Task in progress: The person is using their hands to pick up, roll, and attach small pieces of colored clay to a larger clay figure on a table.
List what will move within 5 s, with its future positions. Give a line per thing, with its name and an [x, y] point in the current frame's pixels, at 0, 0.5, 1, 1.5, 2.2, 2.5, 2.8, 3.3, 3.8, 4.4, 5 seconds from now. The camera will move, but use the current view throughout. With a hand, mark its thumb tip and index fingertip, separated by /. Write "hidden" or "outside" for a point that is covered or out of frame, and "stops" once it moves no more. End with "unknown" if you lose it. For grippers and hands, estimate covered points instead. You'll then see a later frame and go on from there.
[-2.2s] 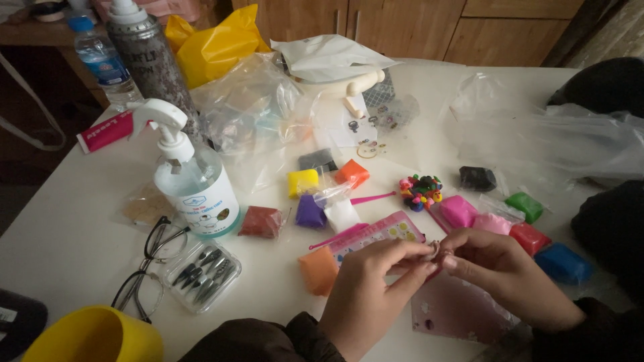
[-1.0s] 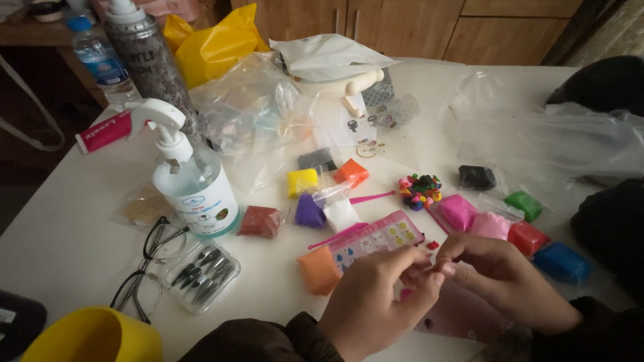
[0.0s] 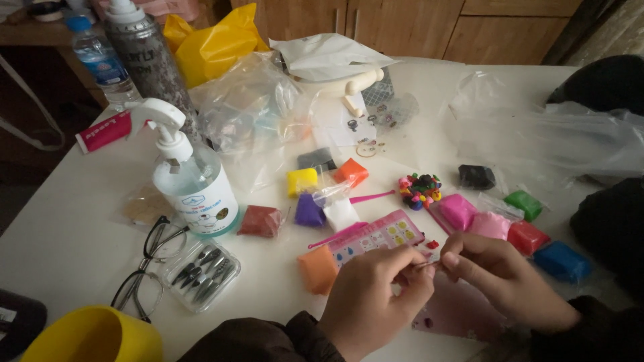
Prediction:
small pinkish-brown clay piece: [431, 263] [416, 252] [419, 252] [436, 262] [433, 259] [435, 273] [438, 271] [439, 268] [440, 264] [437, 276] [437, 274]
left hand: [427, 272]/[421, 276] [419, 257]/[414, 268] [428, 259]/[419, 260] [431, 270]/[433, 251] [433, 271]/[434, 265] [431, 283]/[431, 282] [432, 281]/[427, 282] [432, 278]/[420, 291] [428, 274]/[407, 291] [427, 272]/[429, 253] [433, 275]/[434, 240]
right hand: [446, 259]/[449, 278] [464, 223]/[466, 259] [463, 247]/[451, 264] [445, 265]/[439, 276] [448, 267]/[436, 275] [438, 281]/[437, 290] [440, 282]/[442, 298] [445, 270]/[468, 294] [452, 257]/[464, 285] [440, 278]/[448, 300] [440, 279]/[420, 276]

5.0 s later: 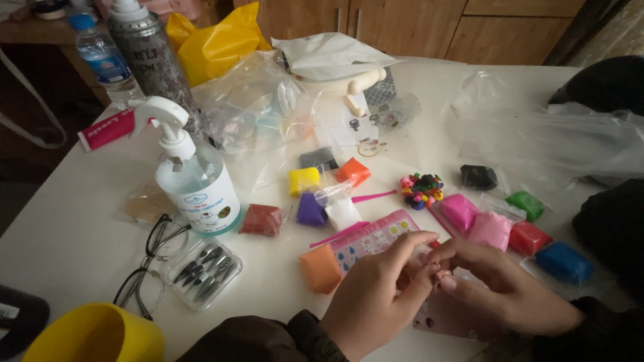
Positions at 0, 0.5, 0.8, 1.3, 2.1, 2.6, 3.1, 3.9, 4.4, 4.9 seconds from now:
small pinkish-brown clay piece: [439, 275] [444, 268] [442, 269] [435, 273] [445, 283] [448, 284] [441, 272] [444, 281] [445, 280] [441, 289]
left hand: [435, 275]/[437, 240] [442, 275]/[442, 254] [437, 274]/[439, 258] [422, 271]/[434, 248] [434, 285]/[447, 245] [444, 276]/[443, 252] [451, 286]/[445, 263] [438, 274]/[447, 258] [446, 290]/[457, 259] [447, 294]/[449, 250]
right hand: [442, 279]/[422, 277] [450, 274]/[439, 281] [443, 279]/[434, 281] [443, 276]/[441, 289] [448, 280]/[439, 293] [455, 273]/[447, 287] [453, 265]/[445, 283] [446, 300]/[434, 293] [435, 297]/[436, 306] [433, 305]/[436, 309]

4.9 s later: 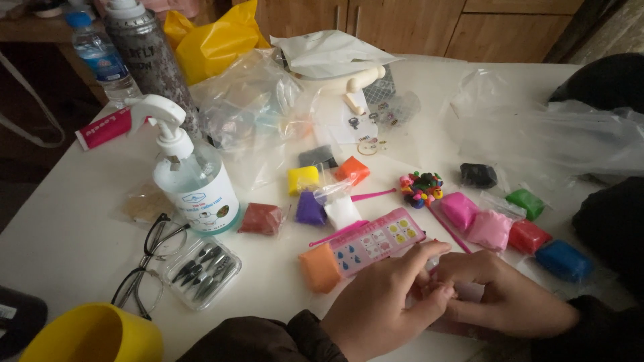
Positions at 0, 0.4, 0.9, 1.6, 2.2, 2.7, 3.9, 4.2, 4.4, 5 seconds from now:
small pinkish-brown clay piece: [441, 288] [440, 287] [434, 261] [439, 271] [450, 280] [445, 275] [440, 265] [441, 271] [440, 274] [448, 276]
left hand: [446, 293]/[449, 249] [438, 282]/[444, 241] [423, 266]/[438, 224] [442, 285]/[446, 249] [450, 284]/[455, 267] [450, 281]/[433, 276] [449, 277]/[428, 263] [442, 278]/[417, 285] [437, 276]/[420, 280] [443, 281]/[426, 284]
right hand: [433, 304]/[435, 308] [431, 302]/[428, 301] [434, 274]/[425, 257] [444, 269]/[442, 285] [454, 280]/[432, 297] [437, 300]/[441, 301] [451, 264]/[444, 283] [446, 270]/[451, 295] [440, 288]/[430, 286] [444, 285]/[437, 297]

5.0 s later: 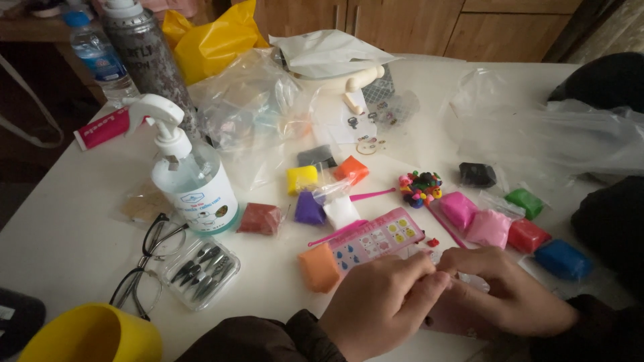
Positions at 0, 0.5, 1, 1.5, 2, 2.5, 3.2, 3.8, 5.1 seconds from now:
small pinkish-brown clay piece: [448, 276] [444, 262] [434, 256] [439, 263] [441, 265] [439, 260] [453, 282] [448, 280] [441, 262]
left hand: [443, 281]/[425, 284] [437, 269]/[427, 278] [432, 263]/[414, 283] [431, 264]/[434, 268] [449, 276]/[418, 286] [430, 263]/[426, 264] [450, 293]/[444, 296] [458, 300]/[430, 301] [434, 267]/[422, 277]
right hand: [443, 285]/[437, 297] [454, 269]/[437, 286] [448, 256]/[430, 273] [441, 277]/[435, 289] [448, 279]/[452, 293] [454, 270]/[453, 292] [441, 295]/[453, 297] [452, 289]/[464, 301] [446, 270]/[455, 290]

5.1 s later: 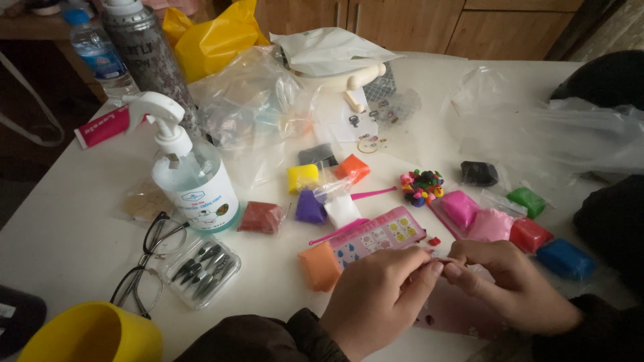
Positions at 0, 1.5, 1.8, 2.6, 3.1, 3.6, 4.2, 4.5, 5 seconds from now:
small pinkish-brown clay piece: [443, 260] [439, 255] [438, 255] [433, 245] [441, 253] [445, 261] [444, 259] [447, 259] [444, 256]
left hand: [435, 266]/[424, 276] [425, 253]/[414, 272] [422, 251]/[420, 262] [413, 242]/[419, 255] [430, 258]/[440, 265] [439, 269]/[430, 273] [432, 262]/[439, 265] [441, 276]/[449, 239] [442, 268]/[441, 252]
right hand: [447, 269]/[456, 289] [449, 260]/[455, 281] [449, 258]/[458, 278] [455, 252]/[465, 276] [452, 249]/[455, 270] [449, 267]/[453, 290] [440, 277]/[441, 285] [452, 268]/[438, 282] [449, 263]/[446, 280]

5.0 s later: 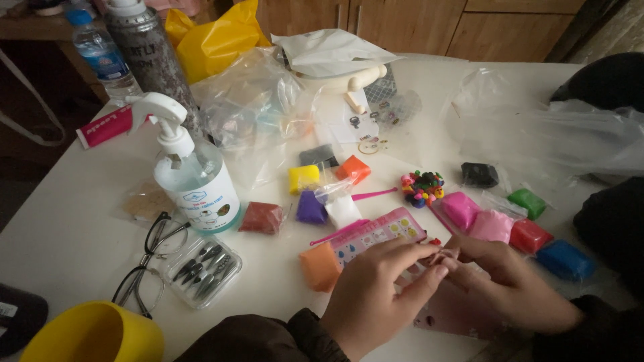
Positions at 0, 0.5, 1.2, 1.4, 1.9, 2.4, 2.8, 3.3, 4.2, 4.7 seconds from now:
small pinkish-brown clay piece: [445, 256] [438, 254] [438, 261] [443, 260] [441, 260] [428, 250] [425, 248] [450, 257] [439, 273] [448, 267]
left hand: [444, 269]/[443, 253] [428, 260]/[431, 250] [430, 264]/[432, 263] [428, 267]/[433, 264] [430, 259]/[431, 263] [419, 249]/[422, 247] [419, 244]/[425, 241] [450, 283]/[455, 249] [435, 282]/[446, 228] [443, 274]/[426, 264]
right hand: [450, 263]/[447, 281] [432, 278]/[428, 260] [443, 273]/[437, 255] [444, 275]/[434, 252] [451, 261]/[450, 263] [459, 245]/[456, 249] [461, 250]/[451, 238] [445, 263]/[438, 263] [440, 288]/[446, 297] [454, 272]/[467, 296]

